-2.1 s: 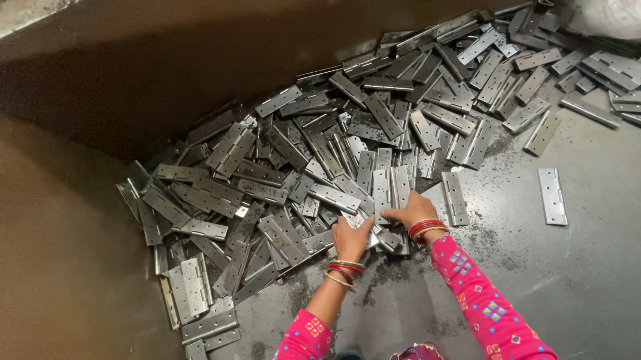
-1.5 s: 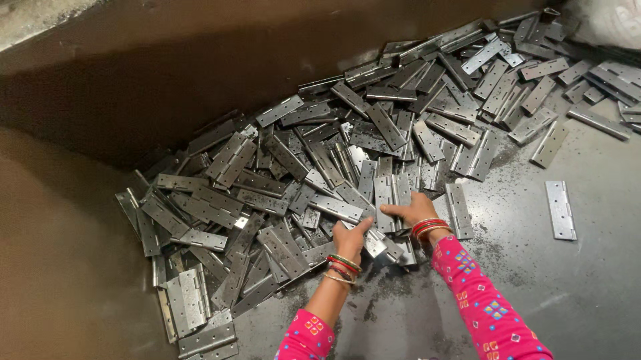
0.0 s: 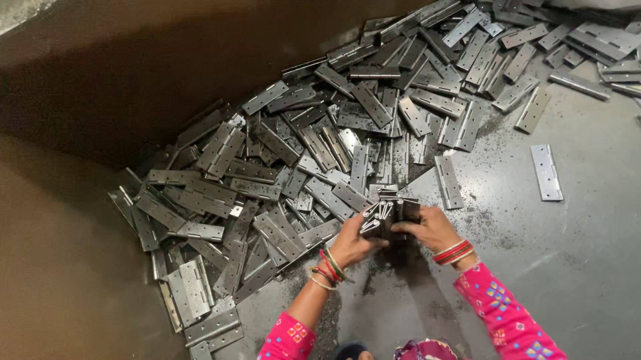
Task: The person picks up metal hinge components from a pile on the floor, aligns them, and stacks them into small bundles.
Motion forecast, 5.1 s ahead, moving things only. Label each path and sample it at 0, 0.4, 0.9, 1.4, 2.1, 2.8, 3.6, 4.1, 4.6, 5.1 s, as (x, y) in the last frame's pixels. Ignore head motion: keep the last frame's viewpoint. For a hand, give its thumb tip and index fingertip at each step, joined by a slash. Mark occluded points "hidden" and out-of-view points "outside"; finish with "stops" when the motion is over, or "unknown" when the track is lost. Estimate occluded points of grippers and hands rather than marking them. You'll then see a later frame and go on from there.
bundle of steel hinges: (389, 216) (382, 226) (360, 218) (368, 211) (365, 204) (499, 234) hidden hidden hidden hidden
bundle of steel hinges: hidden hidden hidden hidden hidden hidden hidden (370, 209) (329, 212) (293, 218)
dark steel hinge: (279, 234) (279, 234) (279, 234) (279, 234) (279, 234) (279, 234) (279, 234) (279, 234) (250, 242) (244, 232)
left hand: (389, 246)/(386, 208) (380, 244)/(375, 195) (346, 229)/(352, 207) (358, 220)/(362, 201) (354, 217)/(353, 194) (400, 274)/(389, 233) (340, 238)/(340, 224) (347, 207)/(348, 202) (262, 234)/(248, 238) (284, 235)/(261, 232)
right hand: (394, 227)/(391, 216) (383, 242)/(379, 209) (364, 243)/(363, 218) (370, 218)/(367, 202) (362, 216)/(361, 201) (534, 234)/(510, 211) (412, 212)/(423, 202) (359, 222)/(378, 212) (327, 215)/(337, 216) (293, 226)/(303, 215)

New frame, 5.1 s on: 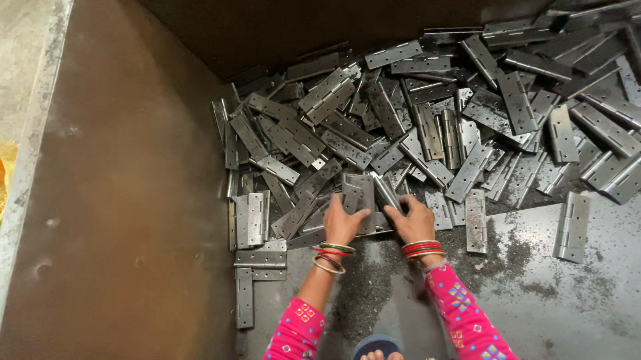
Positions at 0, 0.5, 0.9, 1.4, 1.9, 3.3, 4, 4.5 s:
bundle of steel hinges: (387, 195) (438, 224) (478, 251) (477, 264) (470, 268) (486, 274) (480, 273) (472, 271)
dark steel hinge: hidden hidden hidden (318, 234) (314, 237) (382, 197) hidden hidden
left hand: (369, 210)/(343, 196) (431, 239)/(413, 217) (458, 268)/(451, 263) (374, 223)/(374, 210) (370, 229)/(364, 228) (379, 199)/(374, 194) (326, 235)/(324, 223) (320, 241)/(315, 227)
right hand: (385, 204)/(399, 196) (450, 223)/(436, 207) (479, 261)/(462, 242) (482, 270)/(466, 239) (475, 272)/(462, 243) (486, 277)/(465, 252) (487, 277)/(472, 249) (476, 275)/(462, 249)

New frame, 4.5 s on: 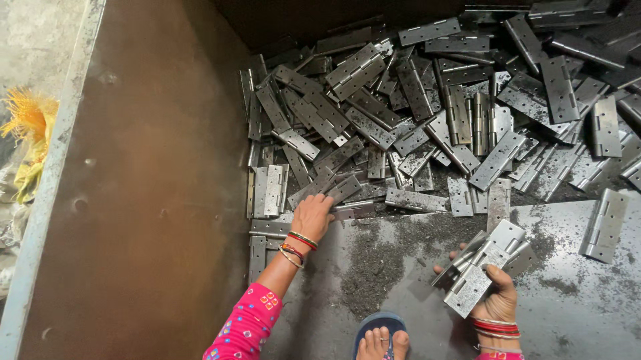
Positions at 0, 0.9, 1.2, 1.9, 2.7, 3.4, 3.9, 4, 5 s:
bundle of steel hinges: (486, 264) (487, 266) (487, 266) (480, 260) (464, 269) (471, 271) (477, 273) (480, 274) outside
dark steel hinge: (343, 190) hidden hidden hidden (342, 188) (340, 191) (339, 191) (338, 191) (459, 273)
left hand: (333, 219)/(330, 204) (371, 217)/(366, 201) (363, 207)/(355, 192) (390, 194)/(387, 179) (333, 218)/(332, 212) (323, 186)/(315, 174) (331, 209)/(318, 187) (331, 210)/(320, 187) (439, 286)/(442, 258)
right hand: (490, 267)/(478, 241) (493, 268)/(481, 240) (493, 269)/(478, 242) (481, 265)/(471, 241) (471, 268)/(454, 246) (481, 268)/(461, 248) (487, 271)/(465, 250) (490, 271)/(469, 249) outside

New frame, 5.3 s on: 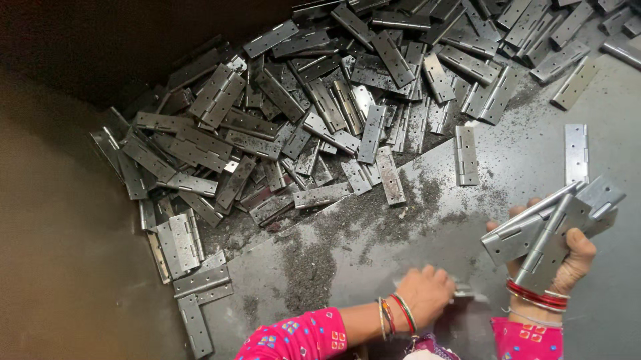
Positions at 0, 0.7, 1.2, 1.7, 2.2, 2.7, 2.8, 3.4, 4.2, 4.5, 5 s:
bundle of steel hinges: (549, 228) (442, 243) (462, 234) (421, 217) (455, 213) (427, 226) (428, 221) (455, 241) (453, 225) (428, 228) (430, 216)
dark steel hinge: (461, 294) (360, 217) hidden hidden hidden hidden hidden hidden hidden hidden hidden
left hand: (440, 301)/(444, 289) (370, 223)/(366, 211) (417, 266)/(407, 190) (412, 232)/(408, 190) (434, 242)/(433, 195) (413, 242)/(420, 211) (412, 240)/(414, 209) (419, 241)/(436, 206) (410, 237)/(431, 200) (414, 247)/(429, 201) (412, 238)/(416, 204)
right hand: (572, 238)/(550, 207) (445, 239)/(431, 224) (433, 261)/(461, 204) (420, 233)/(433, 202) (458, 238)/(469, 198) (415, 247)/(429, 207) (421, 237)/(432, 205) (436, 259)/(471, 220) (432, 246)/(458, 204) (411, 251)/(427, 197) (418, 237)/(424, 210)

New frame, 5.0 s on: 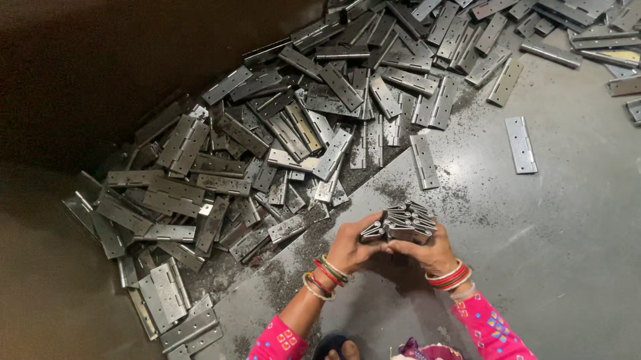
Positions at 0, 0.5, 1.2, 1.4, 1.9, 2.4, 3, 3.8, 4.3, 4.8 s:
bundle of steel hinges: (401, 225) (389, 226) (391, 234) (395, 229) (407, 239) (387, 229) (388, 220) (388, 223) (386, 235) (393, 230)
left hand: (387, 249)/(386, 215) (382, 254)/(381, 217) (382, 250)/(384, 219) (391, 248)/(389, 222) (387, 249)/(387, 215) (380, 242)/(377, 214) (381, 233)/(376, 205) (372, 239)/(379, 208) (371, 252)/(375, 212) (373, 243)/(378, 211)
right hand: (394, 247)/(395, 220) (385, 264)/(397, 201) (391, 265)/(390, 217) (387, 257)/(393, 219) (398, 256)/(410, 211) (398, 252)/(400, 215) (387, 237)/(390, 212) (380, 245)/(384, 211) (378, 257)/(384, 211) (386, 246)/(401, 209)

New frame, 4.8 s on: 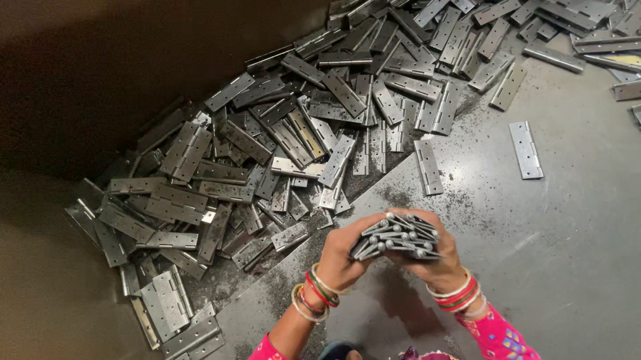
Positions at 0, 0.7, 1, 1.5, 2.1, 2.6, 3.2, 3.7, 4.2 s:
bundle of steel hinges: (398, 238) (388, 228) (384, 230) (388, 224) (389, 213) (452, 256) outside hidden hidden
folded steel hinge: (428, 167) (428, 167) (428, 167) (428, 167) (428, 167) (428, 167) (428, 167) (428, 167) (426, 151)
left hand: (378, 251)/(383, 219) (373, 247)/(377, 211) (376, 261)/(373, 216) (375, 245)/(377, 228) (376, 242)/(374, 214) (450, 293)/(444, 235) (408, 287)/(404, 253) (396, 308)/(394, 281) (296, 239)/(296, 230)
right hand: (391, 255)/(406, 217) (382, 255)/(391, 210) (385, 254)/(397, 203) (381, 254)/(394, 209) (379, 241)/(379, 220) (479, 255)/(447, 235) outside (488, 164)/(507, 161) (415, 163)/(436, 162)

